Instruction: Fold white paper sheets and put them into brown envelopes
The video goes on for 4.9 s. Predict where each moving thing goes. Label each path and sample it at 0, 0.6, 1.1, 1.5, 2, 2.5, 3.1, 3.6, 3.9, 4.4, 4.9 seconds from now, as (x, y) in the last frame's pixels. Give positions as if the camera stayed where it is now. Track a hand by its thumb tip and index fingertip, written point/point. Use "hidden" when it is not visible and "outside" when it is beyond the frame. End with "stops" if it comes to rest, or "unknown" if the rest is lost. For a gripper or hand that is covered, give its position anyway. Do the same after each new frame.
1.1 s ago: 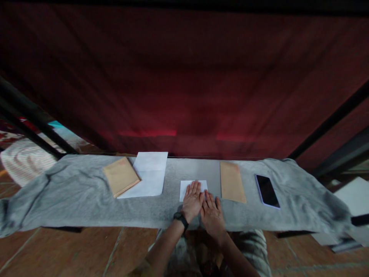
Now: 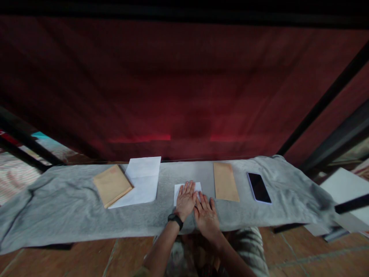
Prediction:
left hand: (195, 194)/(195, 185) (179, 189)/(181, 188) (176, 183)/(181, 186) (183, 195)/(181, 189) (176, 190)/(180, 180) (188, 201)/(189, 189) (183, 196)/(182, 186) (186, 196)/(182, 186) (185, 197)/(182, 186) (185, 197)/(182, 186) (180, 196)/(176, 186)
right hand: (197, 209)/(195, 197) (197, 209)/(196, 197) (199, 203)/(195, 198) (195, 203)/(189, 209) (197, 202)/(194, 194) (190, 195)/(188, 188) (189, 196)/(190, 185) (192, 194)/(197, 184) (187, 199)/(189, 189) (188, 199)/(191, 189) (192, 198)/(196, 187)

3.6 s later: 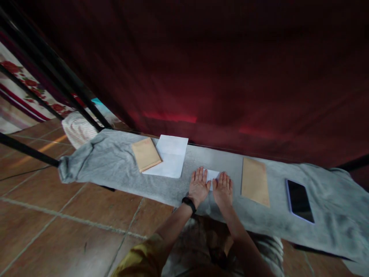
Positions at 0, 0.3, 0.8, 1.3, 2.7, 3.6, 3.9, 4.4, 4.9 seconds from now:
right hand: (215, 181)/(222, 174) (210, 185)/(213, 176) (211, 185)/(215, 176) (214, 186)/(220, 176) (215, 186)/(219, 176) (212, 184)/(216, 174) (216, 186)/(220, 176) (221, 188)/(225, 178) (211, 186)/(213, 177)

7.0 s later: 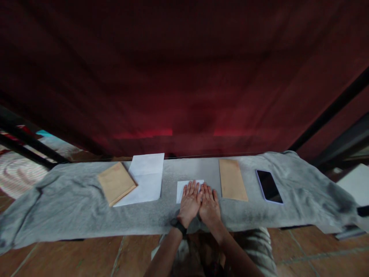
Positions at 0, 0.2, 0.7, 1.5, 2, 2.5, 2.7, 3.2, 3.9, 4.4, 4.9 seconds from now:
left hand: (199, 194)/(198, 184) (199, 194)/(198, 184) (195, 196)/(192, 184) (189, 195)/(189, 184) (194, 195)/(191, 184) (193, 196)/(191, 184) (193, 195)/(191, 184) (193, 195)/(191, 184) (189, 192)/(184, 183) (193, 192)/(189, 182) (188, 193)/(183, 183)
right hand: (202, 199)/(200, 188) (202, 199)/(200, 188) (200, 199)/(201, 187) (193, 193)/(194, 184) (200, 196)/(201, 185) stops

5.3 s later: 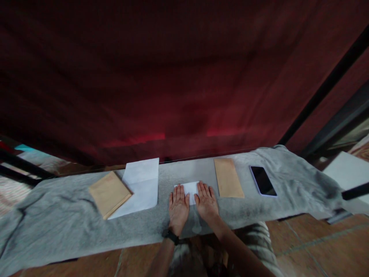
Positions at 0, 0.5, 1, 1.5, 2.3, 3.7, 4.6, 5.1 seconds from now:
folded white paper: (189, 193) (187, 195) (189, 201) stops
left hand: (187, 197)/(183, 187) (179, 188)/(183, 186) (182, 193)/(186, 191) (191, 204)/(187, 193) (185, 208)/(184, 193) (203, 202)/(199, 191) (191, 205)/(184, 193) (188, 207)/(184, 193)
right hand: (197, 196)/(198, 184) (197, 196)/(197, 185) (199, 202)/(199, 191) (196, 205)/(195, 193) (190, 207)/(189, 196) (205, 210)/(201, 197) (203, 208)/(203, 196) (194, 207)/(194, 195)

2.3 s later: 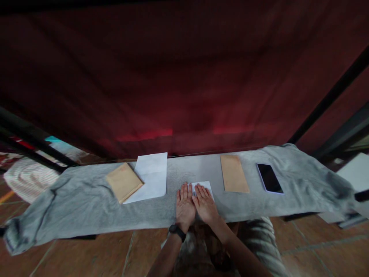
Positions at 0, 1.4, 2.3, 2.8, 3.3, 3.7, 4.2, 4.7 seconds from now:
left hand: (191, 199)/(191, 185) (208, 195)/(204, 184) (197, 196)/(190, 185) (194, 198)/(191, 185) (196, 196)/(189, 185) (200, 197)/(196, 185) (200, 197)/(198, 186) (197, 196)/(193, 186)
right hand: (196, 198)/(195, 188) (210, 202)/(206, 190) (208, 200)/(208, 188) (199, 198)/(199, 188) (207, 199)/(207, 188) stops

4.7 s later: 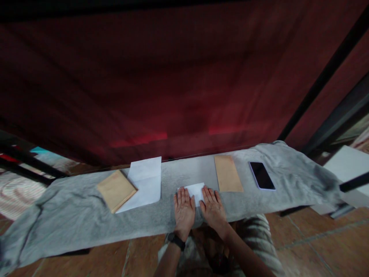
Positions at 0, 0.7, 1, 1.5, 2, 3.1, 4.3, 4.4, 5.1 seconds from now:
folded white paper: (192, 196) (192, 196) (192, 198) (192, 204) (197, 196) (200, 201) (199, 197) stops
brown envelope: (116, 191) (116, 191) (116, 191) (116, 191) (116, 191) (116, 193) (178, 215) (179, 213) (185, 209)
left hand: (191, 199)/(188, 189) (185, 195)/(185, 187) (182, 191)/(186, 190) (184, 195)/(183, 197) (186, 205)/(185, 200) (114, 218)/(122, 211) (191, 236)/(183, 201) (190, 237)/(184, 198) (194, 222)/(191, 196)
right hand: (203, 202)/(202, 190) (203, 202)/(202, 189) (203, 202)/(201, 190) (207, 212)/(198, 197) (199, 203)/(199, 203) (212, 202)/(208, 193) (196, 213)/(190, 207) (198, 209)/(194, 206) unknown

